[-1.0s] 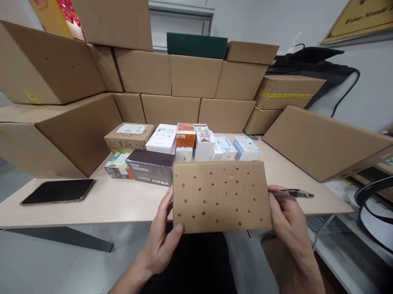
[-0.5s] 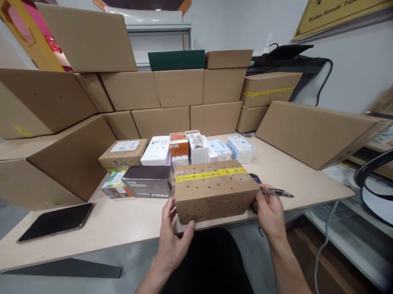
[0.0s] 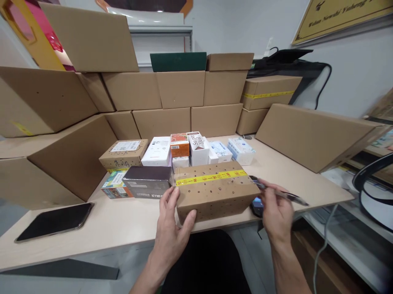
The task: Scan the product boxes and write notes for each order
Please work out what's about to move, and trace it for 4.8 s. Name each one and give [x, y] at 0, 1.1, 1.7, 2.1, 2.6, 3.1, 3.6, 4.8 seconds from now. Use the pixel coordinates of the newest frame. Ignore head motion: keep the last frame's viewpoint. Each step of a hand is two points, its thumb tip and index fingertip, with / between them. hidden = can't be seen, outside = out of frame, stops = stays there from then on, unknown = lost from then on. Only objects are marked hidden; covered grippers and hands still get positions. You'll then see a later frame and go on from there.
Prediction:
dotted cardboard box with yellow tape: [215, 191] [206, 187] [206, 187] [209, 181] [211, 182] [210, 183] [204, 186] [197, 187]
black pen: [280, 192] [240, 173] [241, 174] [295, 185] [243, 207] [243, 207] hidden hidden
black handheld scanner: [257, 201] [257, 201] [257, 201] [257, 201] [252, 194] [254, 196] [238, 216] [211, 216]
left hand: [188, 210]/[177, 188] [204, 202]/[207, 193] [206, 203]/[207, 193] [203, 194]/[203, 186] [203, 194]/[203, 186] [203, 196]/[202, 186] [200, 205]/[199, 192] [209, 212]/[203, 189]
right hand: [271, 186]/[266, 182] [219, 173]/[218, 182] [220, 172]/[220, 182] [275, 183]/[272, 189] [244, 198]/[250, 193] [252, 202]/[266, 190] [236, 225]/[267, 202] [211, 223]/[238, 200]

